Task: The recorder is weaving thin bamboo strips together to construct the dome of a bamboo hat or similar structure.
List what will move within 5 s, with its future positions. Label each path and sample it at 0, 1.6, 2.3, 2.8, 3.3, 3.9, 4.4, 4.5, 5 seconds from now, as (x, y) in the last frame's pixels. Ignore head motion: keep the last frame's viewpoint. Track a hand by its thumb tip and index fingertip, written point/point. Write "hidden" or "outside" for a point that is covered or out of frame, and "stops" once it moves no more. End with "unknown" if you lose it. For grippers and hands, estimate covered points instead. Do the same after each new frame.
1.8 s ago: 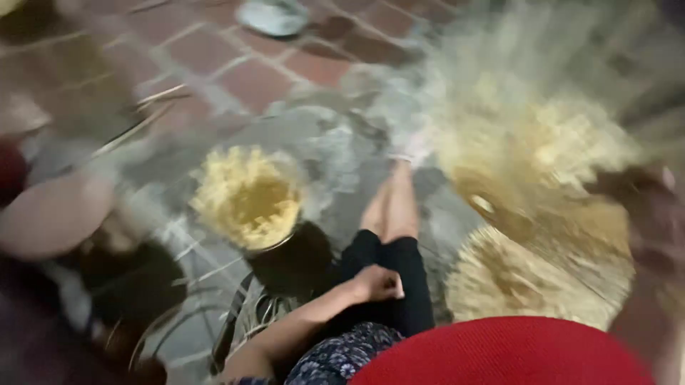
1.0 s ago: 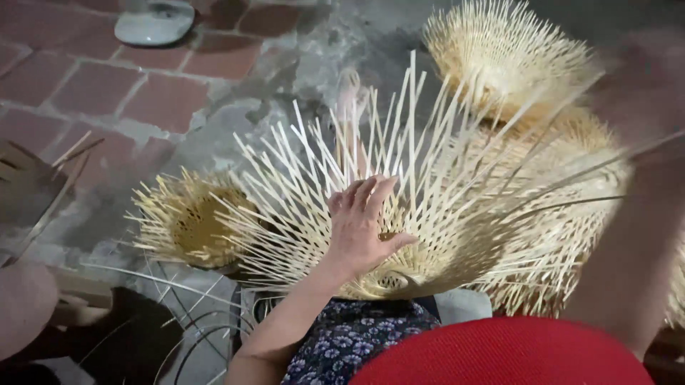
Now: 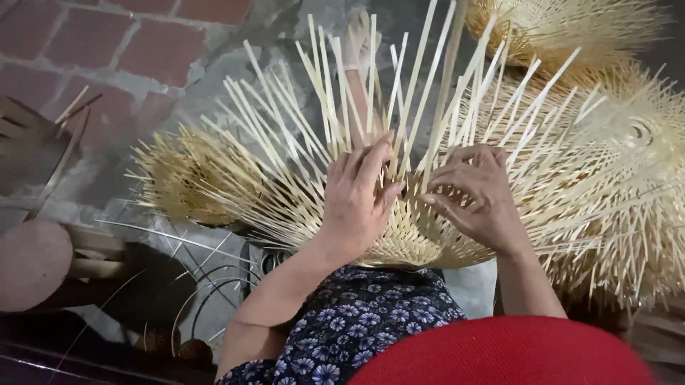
partly woven bamboo dome with long loose strips: (401, 209) (432, 196) (416, 210) (430, 210) (464, 199) (428, 210) stops
left hand: (400, 185)/(389, 135) (395, 195)/(394, 179) (420, 209)/(414, 198) (413, 210)/(414, 196) (419, 202)/(439, 176) (431, 206)/(433, 199) (438, 213)/(442, 205) (438, 214)/(443, 204) (431, 206)/(423, 195)
right hand: (423, 201)/(431, 188) (450, 215)/(448, 175) (451, 199)/(451, 173) (437, 187)/(442, 149) (510, 189)/(506, 168) (463, 176)/(454, 162) (451, 185)/(455, 159) (454, 184)/(452, 163) (461, 186)/(460, 181)

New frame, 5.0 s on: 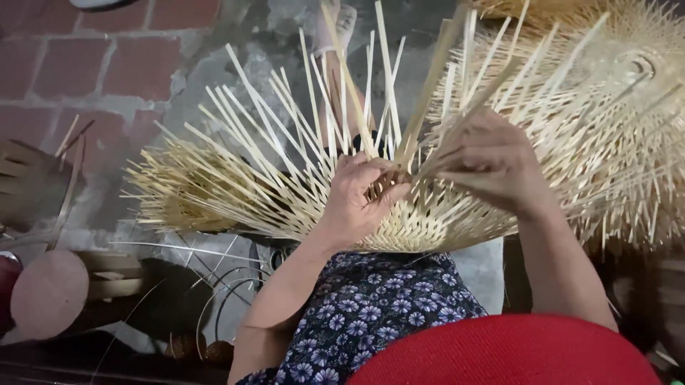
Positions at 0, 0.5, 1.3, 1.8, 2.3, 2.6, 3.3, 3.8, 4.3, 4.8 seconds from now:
partly woven bamboo dome with long loose strips: (407, 198) (412, 198) (414, 203) (407, 198) (410, 194) (411, 196) (416, 196) (419, 199) (422, 204) (420, 205)
left hand: (409, 197)/(400, 187) (416, 200)/(414, 189) (415, 194)/(428, 198) (384, 171)/(382, 144) (398, 173)/(386, 144) (399, 175)/(390, 157) (408, 188)/(398, 158) (413, 192)/(411, 182) (410, 192)/(422, 193) (417, 196)/(425, 196)
right hand: (434, 173)/(433, 168) (424, 162)/(420, 150) (429, 171)/(431, 166) (437, 154)/(439, 145) (436, 154)/(440, 145) (432, 157)/(439, 150) (432, 169)/(435, 149) (427, 166)/(431, 163) (427, 161)/(431, 144) (427, 166)/(430, 163)

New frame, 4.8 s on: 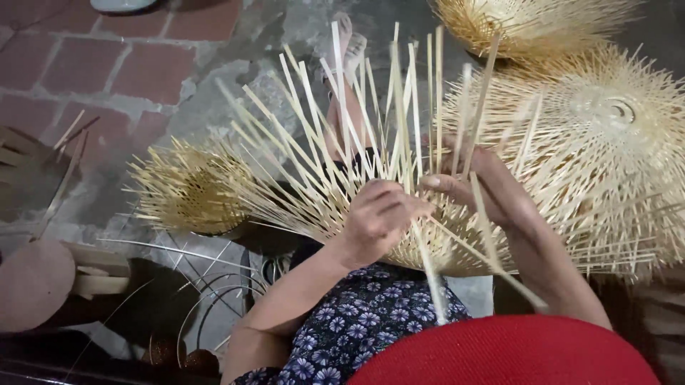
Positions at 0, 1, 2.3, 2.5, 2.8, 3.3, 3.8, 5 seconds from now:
left hand: (421, 204)/(428, 204) (391, 187)/(395, 152) (419, 202)/(414, 185) (417, 200)/(422, 187) (425, 197)/(433, 166) (424, 195)/(416, 187) (417, 199)/(405, 175) (411, 212)/(400, 202)
right hand: (431, 177)/(433, 175) (438, 180)/(441, 165) (435, 178)/(440, 164) (443, 171)/(447, 136) (448, 178)/(443, 178) (439, 181)/(439, 174) (440, 165)/(442, 154) (441, 179)/(442, 173)

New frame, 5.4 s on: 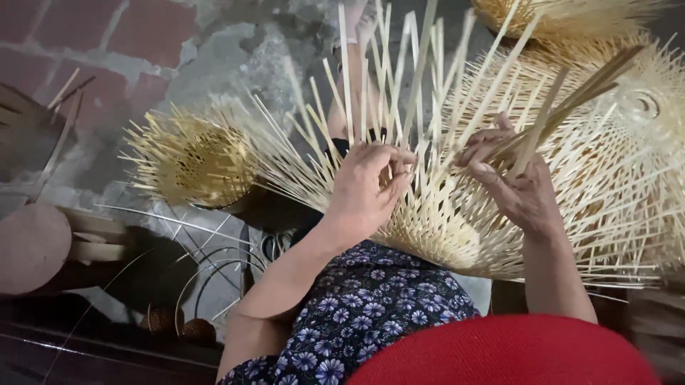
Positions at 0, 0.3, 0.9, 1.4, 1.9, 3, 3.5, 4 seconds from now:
left hand: (409, 181)/(408, 158) (420, 181)/(414, 144) (425, 186)/(420, 150) (422, 190)/(411, 180) (433, 197)/(428, 186) (433, 196)/(437, 187) (429, 185)/(422, 175) (437, 199)/(439, 200)
right hand: (463, 169)/(467, 161) (459, 168)/(467, 163) (450, 172)/(455, 164) (448, 176)/(450, 165) (446, 177)/(446, 158) (450, 165)/(452, 146) (458, 200)/(449, 170) (444, 168)/(452, 149)

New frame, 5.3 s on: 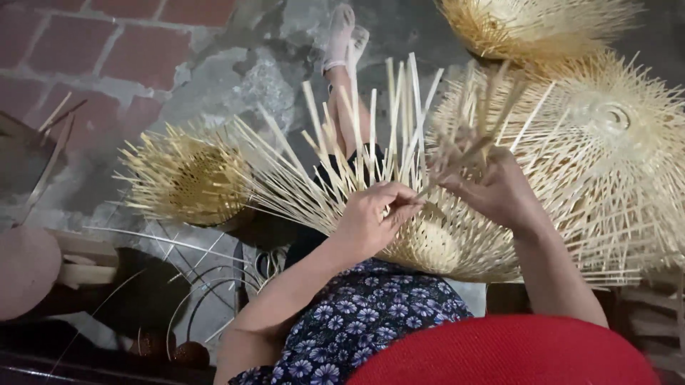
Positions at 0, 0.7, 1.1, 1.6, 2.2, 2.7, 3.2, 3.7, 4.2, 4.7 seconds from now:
partly woven bamboo dome with long loose strips: (433, 219) (392, 206) (390, 188) (422, 194) (419, 220) (426, 223) (426, 219) (425, 216) (419, 214) (420, 211)
left hand: (416, 209)/(413, 202) (429, 209)/(433, 147) (415, 197)/(421, 186) (416, 211)/(434, 166) (398, 196)/(396, 184) (405, 196)/(413, 193) (413, 187)/(409, 176) (395, 194)/(397, 159) (392, 191)/(394, 167) (395, 188)/(409, 186)
right hand: (437, 179)/(441, 161) (412, 212)/(407, 188) (454, 172)/(447, 153) (457, 154)/(453, 139) (417, 188)/(409, 175) (454, 158)/(436, 157) (438, 154)/(426, 158) (424, 198)/(426, 180) (420, 196)/(420, 177) (414, 166)/(420, 166)

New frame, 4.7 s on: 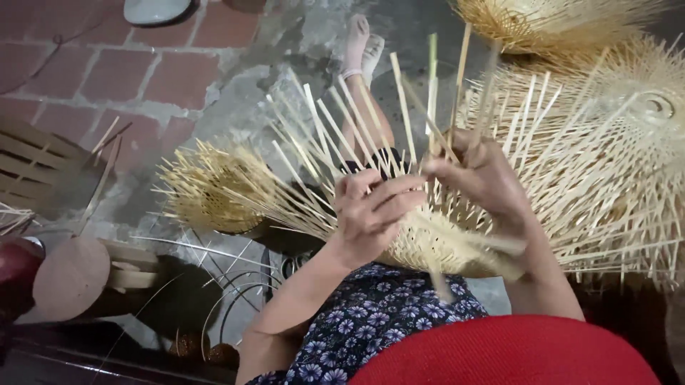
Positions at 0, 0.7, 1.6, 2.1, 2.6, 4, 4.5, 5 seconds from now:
left hand: (406, 191)/(418, 189) (428, 208)/(416, 179) (412, 198)/(416, 181) (423, 199)/(427, 195) (402, 176)/(417, 164) (416, 198)/(418, 192) (409, 195)/(408, 177) (424, 203)/(433, 189)
right hand: (428, 168)/(434, 167) (442, 172)/(447, 152) (437, 198)/(445, 186) (458, 189)/(450, 182) (453, 166)/(441, 171) (436, 163)/(431, 159) (444, 180)/(450, 165) (443, 154)/(440, 144)

